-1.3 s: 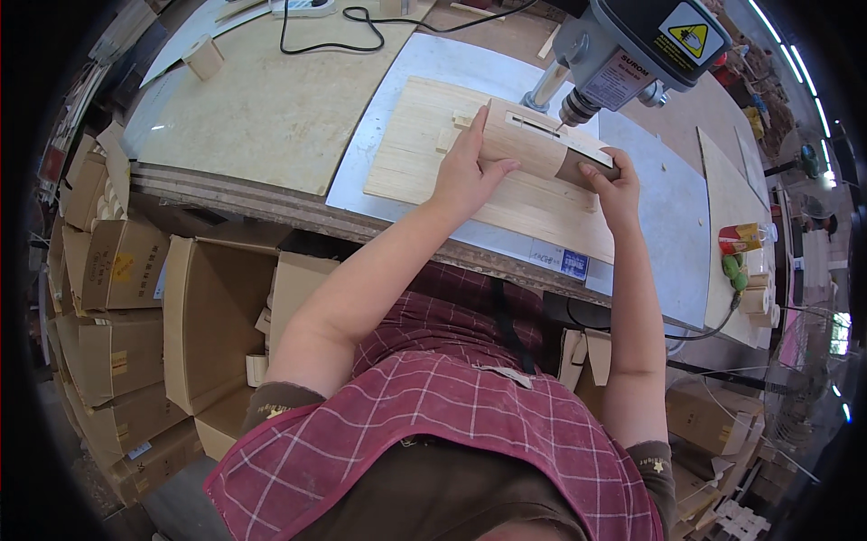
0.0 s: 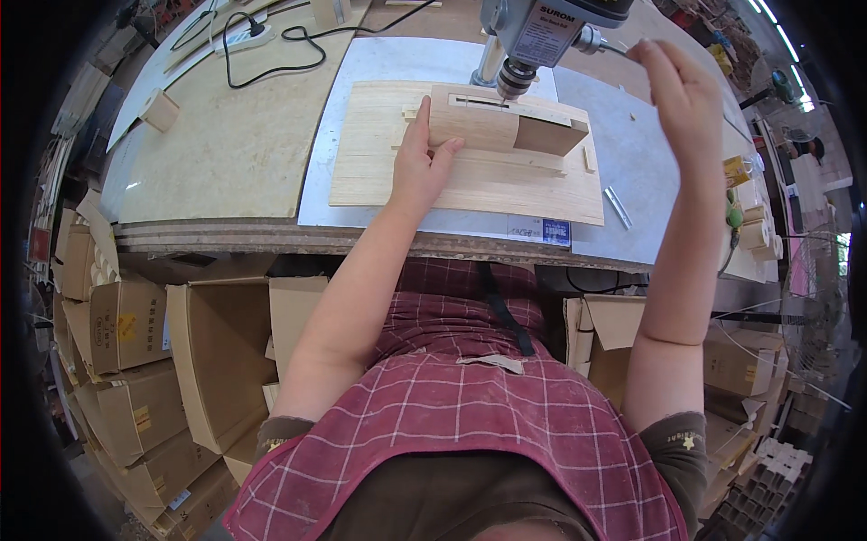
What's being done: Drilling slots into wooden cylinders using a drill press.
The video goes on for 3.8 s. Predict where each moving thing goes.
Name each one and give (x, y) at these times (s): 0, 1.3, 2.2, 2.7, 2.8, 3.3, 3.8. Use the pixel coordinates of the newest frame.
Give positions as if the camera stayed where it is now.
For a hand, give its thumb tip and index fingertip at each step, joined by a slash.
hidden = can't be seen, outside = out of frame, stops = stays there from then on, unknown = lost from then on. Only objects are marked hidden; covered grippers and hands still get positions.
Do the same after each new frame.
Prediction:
slotted wooden cylinder: (501, 122) (506, 121) (534, 128) stops
drill press feed lever: (614, 50) (630, 35) (611, 68) (595, 79) (594, 80) (627, 25) (597, 37)
left hand: (459, 143)/(425, 100) (463, 143)/(431, 100) (492, 147)/(460, 100) (490, 147)/(461, 101) (488, 148)/(460, 102) (492, 145)/(462, 99) (490, 161)/(460, 104)
right hand: (646, 47)/(632, 52) outside/(661, 12) (621, 94)/(617, 107) (575, 116)/(578, 112) (575, 118)/(579, 113) outside (600, 81)/(603, 75)

